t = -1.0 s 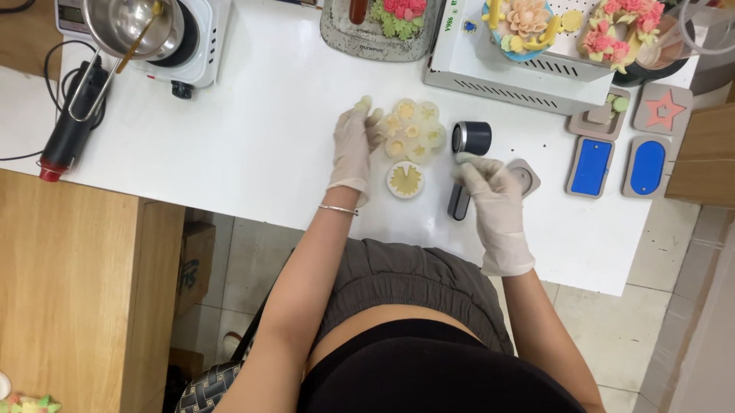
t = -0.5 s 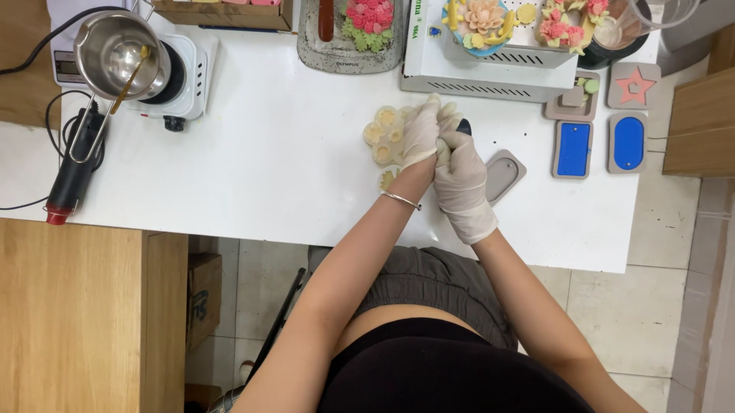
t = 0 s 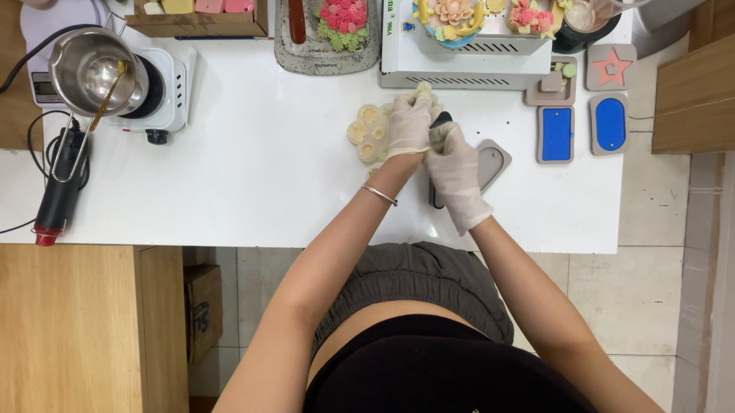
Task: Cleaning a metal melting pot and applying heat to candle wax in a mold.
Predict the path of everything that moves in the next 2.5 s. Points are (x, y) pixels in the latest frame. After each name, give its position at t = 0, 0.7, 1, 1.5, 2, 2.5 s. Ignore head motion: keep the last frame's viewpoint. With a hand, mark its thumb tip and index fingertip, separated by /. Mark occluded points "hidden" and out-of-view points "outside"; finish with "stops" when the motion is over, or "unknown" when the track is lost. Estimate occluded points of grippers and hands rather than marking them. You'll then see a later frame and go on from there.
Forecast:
white latex glove: (410, 122) (428, 118) (464, 124) (616, 91) (463, 121) (482, 138)
left hand: (427, 92)/(431, 99) (414, 113)/(433, 91) (463, 131)/(485, 114) (482, 256)/(516, 216) (526, 178)/(506, 142) (503, 161)/(481, 155)
right hand: (426, 144)/(438, 141) (496, 112)/(476, 102) (503, 104)/(479, 103) (668, 111)/(652, 121) (575, 75)/(548, 84) (515, 95)/(501, 92)

